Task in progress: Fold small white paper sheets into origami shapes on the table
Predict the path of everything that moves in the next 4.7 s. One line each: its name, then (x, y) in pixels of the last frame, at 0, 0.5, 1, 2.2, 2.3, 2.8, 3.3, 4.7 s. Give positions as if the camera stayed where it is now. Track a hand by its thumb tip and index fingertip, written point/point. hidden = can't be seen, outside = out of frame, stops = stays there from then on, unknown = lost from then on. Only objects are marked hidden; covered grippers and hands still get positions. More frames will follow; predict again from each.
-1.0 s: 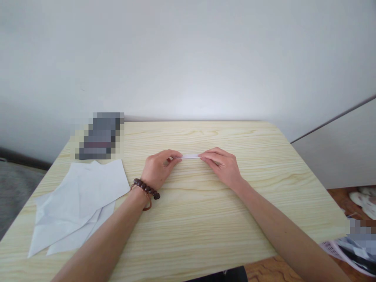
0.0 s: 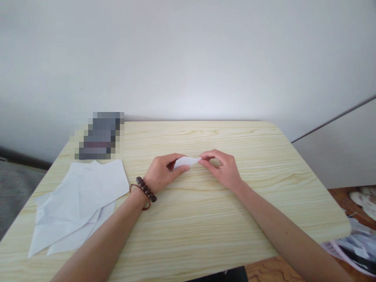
small folded white origami paper: (184, 162) (180, 172) (179, 173) (180, 173) (180, 173) (179, 172) (180, 171) (186, 158)
left hand: (190, 167)/(188, 163) (191, 169)/(189, 172) (190, 169)/(189, 172) (192, 172)/(193, 173) (192, 172)/(193, 174) (192, 170)/(192, 173) (192, 170)/(191, 173) (188, 161)/(184, 159)
right hand: (200, 161)/(200, 159) (196, 168)/(197, 166) (198, 171)/(194, 171) (198, 167)/(199, 178) (197, 168)/(198, 177) (195, 172)/(196, 176) (197, 171)/(196, 174) (201, 162)/(200, 152)

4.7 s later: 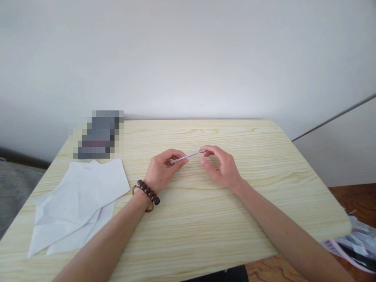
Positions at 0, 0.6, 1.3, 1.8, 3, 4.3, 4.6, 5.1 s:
small folded white origami paper: (186, 157) (197, 158) (197, 159) (199, 160) (193, 151) (191, 155) (187, 156) (187, 160)
left hand: (188, 160)/(184, 158) (188, 158)/(187, 155) (187, 162)/(186, 160) (189, 158)/(189, 161) (181, 155)/(179, 158) (191, 168)/(187, 148) (190, 165)/(187, 148) (192, 168)/(189, 153)
right hand: (202, 161)/(200, 151) (199, 165)/(197, 161) (198, 166)/(197, 164) (198, 165)/(197, 163) (212, 149)/(201, 152) (205, 156)/(203, 162) (201, 162)/(197, 163) (197, 168)/(198, 160)

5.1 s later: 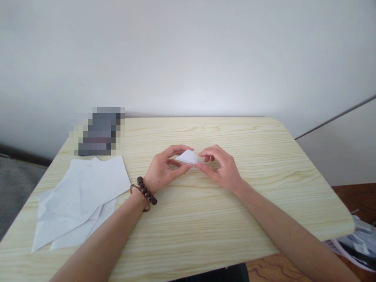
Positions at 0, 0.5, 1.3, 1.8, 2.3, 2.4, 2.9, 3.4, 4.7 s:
small folded white origami paper: (188, 157) (190, 159) (194, 158) (196, 162) (192, 164) (193, 163) (192, 163) stops
left hand: (193, 165)/(190, 150) (193, 168)/(194, 150) (196, 167)/(196, 151) (193, 167)/(197, 153) (187, 165)/(193, 151) (186, 164)/(193, 152) (194, 164)/(194, 154) (193, 161)/(194, 153) (189, 158)/(192, 154)
right hand: (198, 166)/(200, 158) (196, 170)/(200, 161) (198, 166)/(200, 166) (199, 164)/(204, 171) (200, 163)/(203, 174) (201, 163)/(204, 173) (203, 162)/(195, 160) (201, 164)/(195, 155) (202, 167)/(188, 157)

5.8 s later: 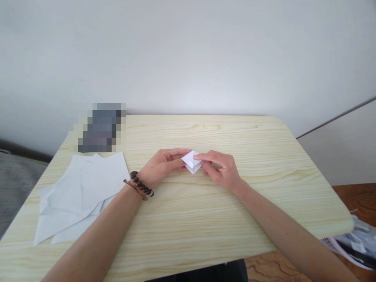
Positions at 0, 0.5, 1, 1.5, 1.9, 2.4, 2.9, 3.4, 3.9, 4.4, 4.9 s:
small folded white origami paper: (192, 161) (192, 162) (193, 162) (191, 164) (191, 166) (191, 167) (192, 170) (192, 168) stops
left hand: (191, 161)/(197, 153) (190, 159)/(195, 153) (190, 160)/(194, 153) (190, 159)/(192, 155) (191, 158)/(192, 157) (190, 159)/(191, 158) stops
right hand: (205, 162)/(194, 161) (207, 163)/(194, 162) (201, 163)/(201, 157) (202, 169)/(198, 160) (201, 167)/(197, 160) (202, 164)/(197, 160) (200, 169)/(195, 162) (202, 166)/(196, 160) (204, 167)/(197, 161) (200, 163)/(198, 160) (200, 163)/(198, 162)

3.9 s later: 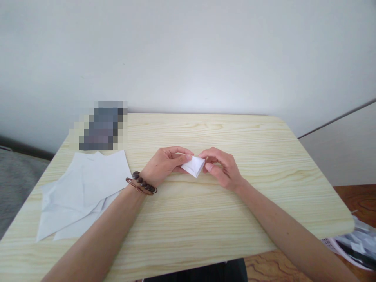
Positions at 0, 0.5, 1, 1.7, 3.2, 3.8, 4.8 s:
left hand: (193, 158)/(193, 157) (195, 157)/(194, 157) (196, 158)/(193, 159) (196, 160)/(195, 159) (195, 158)/(194, 158) (197, 165)/(194, 166) (198, 163)/(195, 164)

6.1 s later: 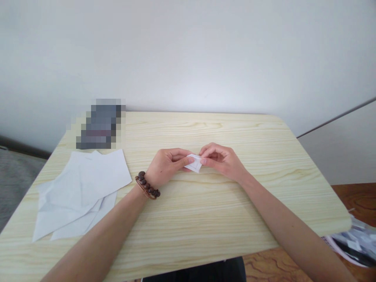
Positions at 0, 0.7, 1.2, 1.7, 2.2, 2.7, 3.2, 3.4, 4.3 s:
left hand: (197, 159)/(196, 157) (196, 156)/(196, 155) (197, 164)/(195, 159) (198, 167)/(197, 163) (201, 169)/(196, 162) (200, 168)/(196, 167) (201, 170)/(198, 173) (201, 164)/(199, 170) (198, 161)/(197, 168)
right hand: (202, 161)/(205, 162) (201, 158)/(201, 158) (200, 157)/(202, 156) (198, 160)/(197, 159) (199, 158)/(200, 159) (198, 160)/(196, 159) (198, 160)/(199, 165) stops

